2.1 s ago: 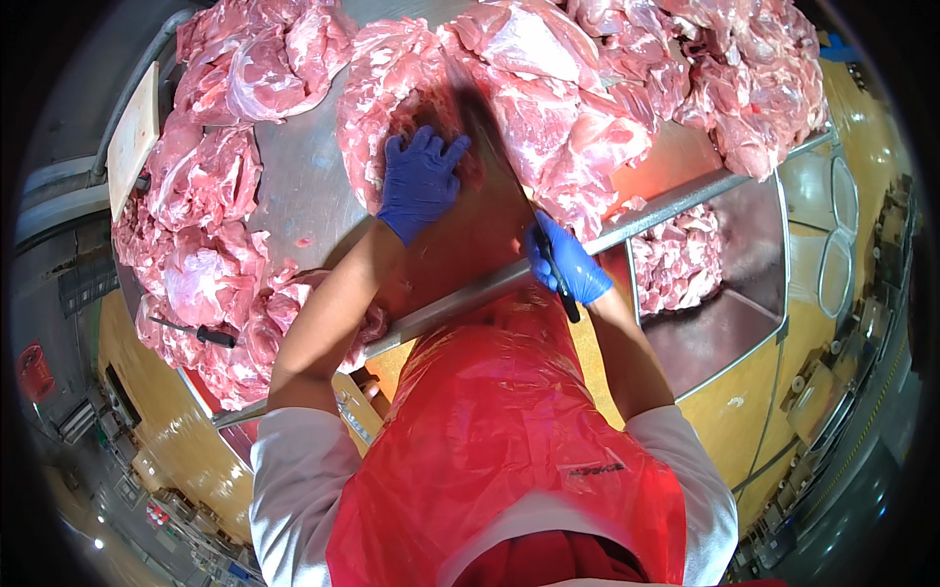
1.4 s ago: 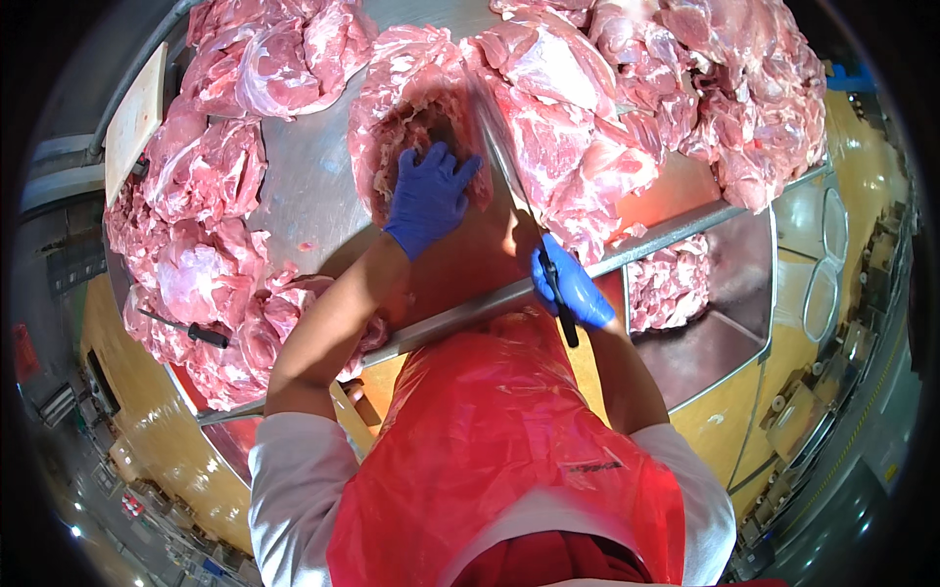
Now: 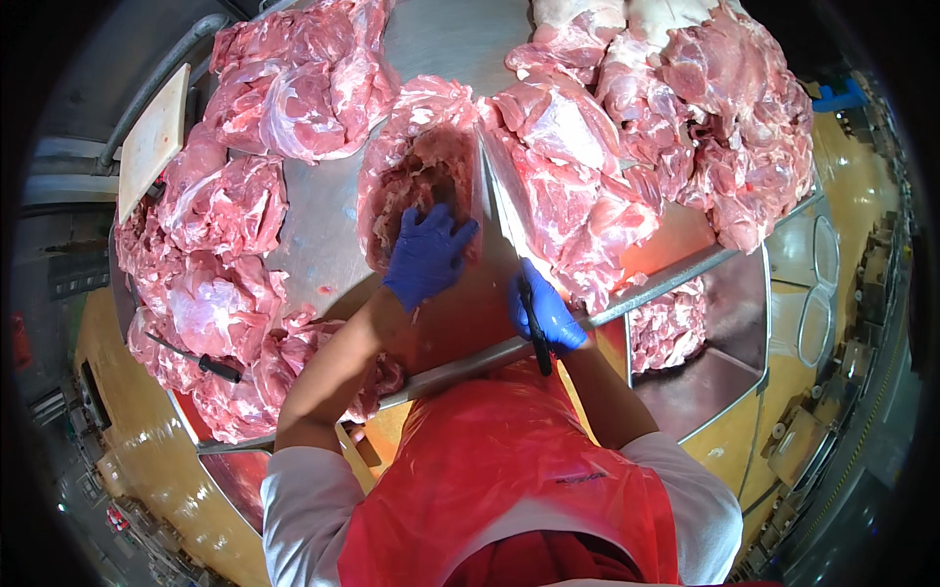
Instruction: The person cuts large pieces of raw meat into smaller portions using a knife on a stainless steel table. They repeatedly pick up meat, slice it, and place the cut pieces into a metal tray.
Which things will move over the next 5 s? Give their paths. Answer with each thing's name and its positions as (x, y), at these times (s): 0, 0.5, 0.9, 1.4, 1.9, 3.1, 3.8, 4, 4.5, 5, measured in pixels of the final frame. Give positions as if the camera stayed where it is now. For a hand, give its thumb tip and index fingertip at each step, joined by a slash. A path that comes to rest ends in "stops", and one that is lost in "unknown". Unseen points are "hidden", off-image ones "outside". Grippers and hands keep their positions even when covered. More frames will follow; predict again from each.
large black-handled butcher knife: (515, 257) (500, 151) (548, 279) (572, 241) (566, 278) (439, 246) (401, 260) (426, 261) (507, 269) (503, 194)
oblong red cut of meat: (420, 173) (424, 162) (427, 185) (392, 258) (392, 258) (400, 236) (400, 230) (404, 238) (404, 238) (415, 244)
small meat trimming: hidden hidden hidden hidden hidden hidden (358, 262) (381, 274) (714, 337) hidden
left hand: (458, 255)/(473, 222) (459, 255)/(474, 223) (455, 128)/(450, 110) (365, 67)/(358, 68) (422, 312)/(381, 278) (399, 280)/(363, 271) (379, 264)/(353, 265) (382, 276)/(355, 274) (644, 268)/(645, 251) (418, 231)/(414, 205)
right hand: (525, 253)/(523, 276) (508, 146)/(506, 176) (561, 299)/(556, 327) (588, 277)/(581, 281) (566, 291)/(565, 305) (442, 252)/(443, 244) (450, 295)/(416, 258) (445, 296)/(423, 271) (581, 285)/(581, 280) (489, 228)/(489, 211)

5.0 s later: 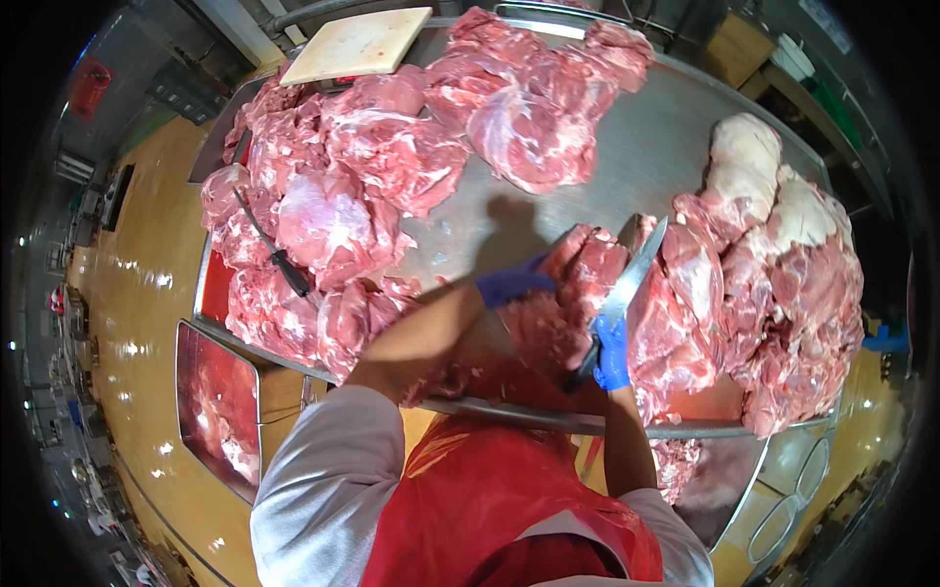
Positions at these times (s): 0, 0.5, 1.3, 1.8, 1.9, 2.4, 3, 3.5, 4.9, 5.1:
large black-handled butcher knife: (620, 298) (537, 133) (664, 310) (651, 261) (657, 266) (608, 297) (611, 354) (601, 355) (596, 312) (596, 331)
oblong red cut of meat: (566, 296) (439, 126) (517, 161) stops
rounded cut of meat with white fat patch: (673, 308) (673, 308) (635, 306) (585, 312) (581, 308) (604, 301) (611, 301) (611, 304) (648, 319) (658, 323)
left hand: (552, 287)/(551, 265) (402, 123)/(396, 104) (632, 261)/(625, 229) (566, 306)/(563, 255) (569, 304)/(566, 253) (575, 380)/(575, 335) (552, 338)/(551, 318) (540, 332)/(541, 314) (565, 347)/(569, 318) (559, 318)/(558, 296)
right hand: (596, 317)/(600, 304) (521, 145)/(519, 136) (654, 324)/(664, 312) (652, 277)/(659, 269) (647, 275)/(656, 266) (623, 340)/(627, 327) (635, 392)/(627, 360) (616, 394)/(619, 359) (595, 368)/(609, 326) (592, 378)/(606, 339)

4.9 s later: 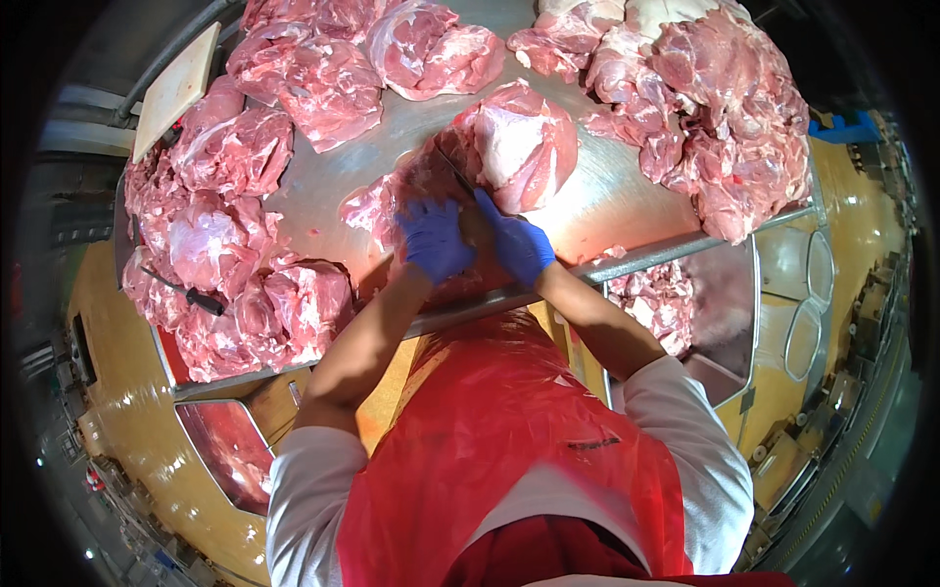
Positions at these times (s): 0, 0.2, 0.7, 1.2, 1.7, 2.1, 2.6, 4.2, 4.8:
large black-handled butcher knife: (467, 183) (475, 201) (432, 175) (490, 164) (762, 320) (581, 163) (498, 170) (747, 217) (699, 163)
rounded cut of meat with white fat patch: (496, 158) (509, 157) (509, 157) (509, 157) (509, 157) (504, 160) (439, 220) (301, 64) (301, 64)
large boneless slab of meat: (715, 66) (715, 66) (715, 66) (715, 66) (715, 66) (715, 66) (715, 66) (711, 73) (636, 106)
flap of meat trimming: hidden (384, 223) (422, 249) (399, 160) (677, 359) hidden hidden hidden hidden
left hand: (453, 232)/(440, 203) (443, 208)/(429, 189) (435, 213)/(438, 194) (409, 166)/(419, 136) (653, 330)/(670, 320) (452, 121)/(457, 139) (415, 211)/(432, 233) (714, 57)/(698, 24) (562, 122)/(548, 102)
right hand: (499, 238)/(488, 190) (499, 249)/(488, 204) (460, 239)/(460, 192) (496, 215)/(514, 168) (740, 327)/(741, 322) (573, 179)/(570, 173) (493, 196)/(490, 184) (741, 212)/(737, 214) (690, 175)/(698, 166)

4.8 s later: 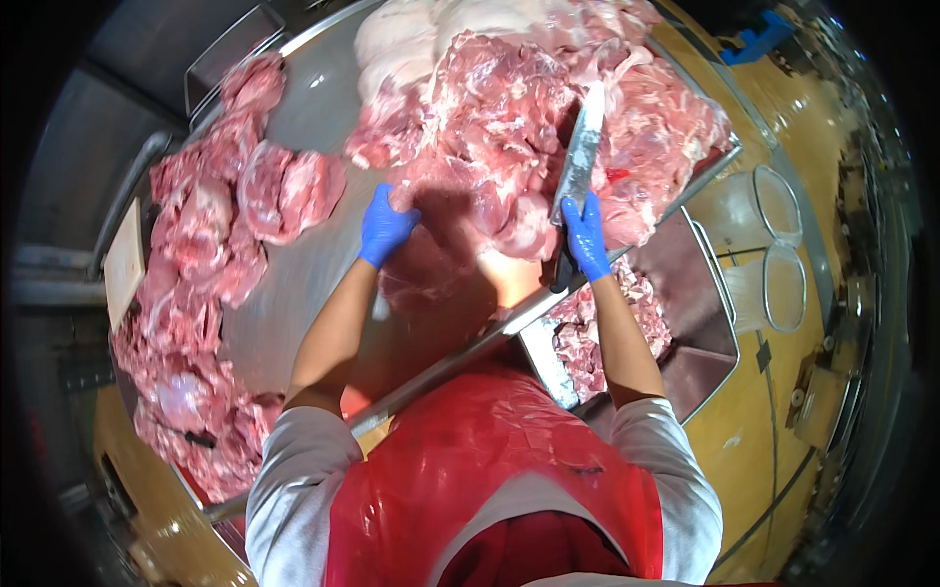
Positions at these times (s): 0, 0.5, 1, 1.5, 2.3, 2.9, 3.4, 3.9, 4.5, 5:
large black-handled butcher knife: (574, 183) (494, 238) (442, 238) (467, 231) (339, 179) (396, 244) (381, 196) (335, 257) (391, 219) (427, 229)
large boneless slab of meat: (477, 161) (381, 306) (340, 312) (359, 291) (353, 288) (368, 288) (349, 298) (346, 297) (340, 297) (337, 295)
left hand: (417, 210)/(400, 195) (318, 398)/(318, 386) (297, 317)/(277, 301) (349, 311)/(330, 271) (381, 315)/(345, 294) (297, 303)/(281, 301) (284, 322)/(267, 319) (305, 338)/(282, 334) (286, 342)/(266, 335) (323, 322)/(311, 310)
right hand: (565, 203)/(576, 186) (485, 250)/(498, 247) (431, 248)/(442, 244) (457, 242)/(465, 230) (336, 191)/(350, 175) (400, 277)/(397, 249) (379, 213)/(384, 200) (343, 264)/(344, 245) (391, 248)/(391, 236) (422, 236)/(423, 223)

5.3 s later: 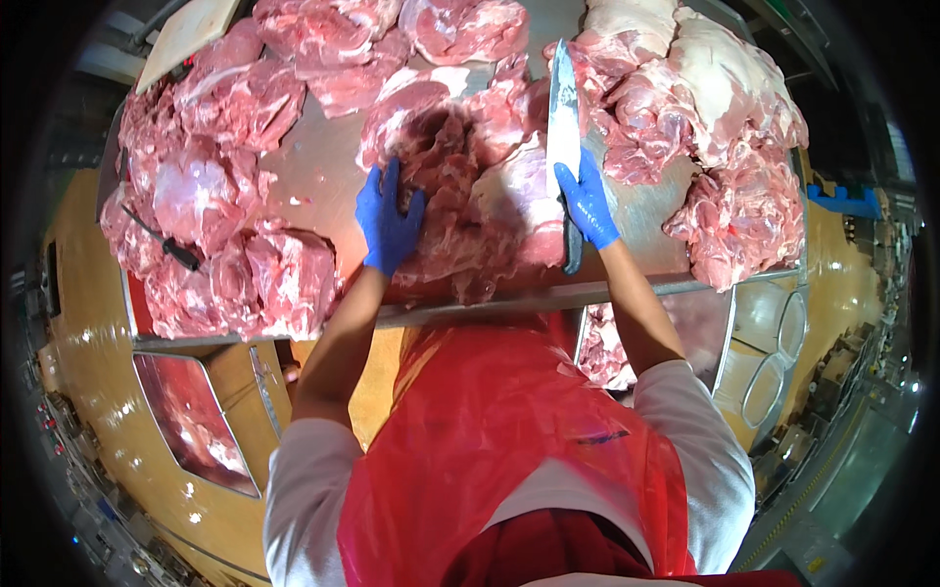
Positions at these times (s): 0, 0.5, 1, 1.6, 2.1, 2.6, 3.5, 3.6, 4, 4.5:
large black-handled butcher knife: (564, 151) (581, 147) (575, 160) (580, 159) (579, 157) (608, 160) (602, 167) (605, 171) (597, 172) (605, 170)
large boneless slab of meat: (463, 173) (470, 177) (475, 169) (465, 180) (466, 174) (476, 172) (476, 172) (481, 177) (479, 178) (481, 167)
left hand: (418, 193)/(393, 160) (474, 202)/(460, 168) (523, 209)/(524, 169) (425, 241)/(408, 209) (436, 229)/(430, 197) (525, 190)/(519, 151) (376, 200)/(359, 189) (383, 197)/(376, 190) (413, 184)/(417, 182) (402, 182)/(398, 177)
right hand: (558, 163)/(564, 144) (574, 166)/(578, 149) (575, 169)/(578, 156) (573, 167)/(581, 156) (574, 162)/(579, 155) (602, 162)/(597, 155) (599, 174)/(593, 171) (597, 172)/(591, 172) (593, 171)/(584, 172) (600, 163)/(592, 165)

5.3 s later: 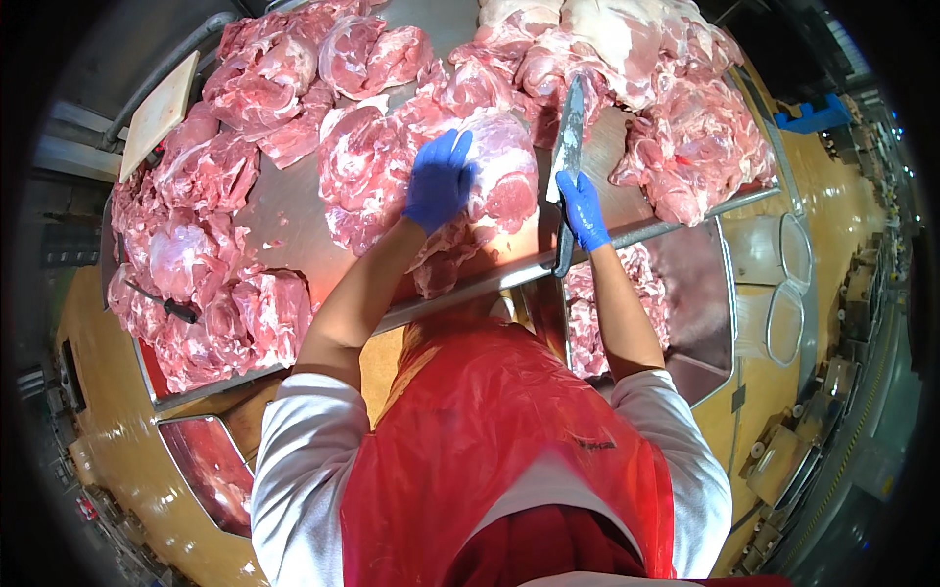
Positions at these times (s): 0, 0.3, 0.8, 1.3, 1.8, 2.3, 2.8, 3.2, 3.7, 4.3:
large black-handled butcher knife: (566, 164) (542, 150) (493, 156) (520, 180) (490, 187) (495, 169) (484, 174) (387, 172) (377, 208) (424, 305)
large boneless slab of meat: (426, 164) (424, 173) (401, 184) (415, 179) (403, 181) (425, 179) (425, 188) (426, 180) stops
pale strip of fatty meat: hidden hidden hidden hidden hidden (349, 124) (292, 239) (347, 210) (339, 208) (288, 173)
left hand: (476, 166)/(471, 134) (396, 192)/(388, 169) (375, 213)/(358, 186) (434, 175)/(432, 158) (382, 238)/(370, 228) (367, 150)/(367, 143) (352, 201)/(334, 171) (370, 172)/(364, 157) (351, 156)/(348, 153) (275, 86)/(275, 74)
right hand: (558, 172)/(556, 173) (538, 163)/(536, 160) (494, 168)/(495, 166) (518, 197)/(518, 194) (489, 198)/(489, 196) (483, 192)/(489, 183) (473, 189)/(476, 185) (388, 181)/(397, 161) (375, 208)/(381, 167) (432, 297)/(405, 266)

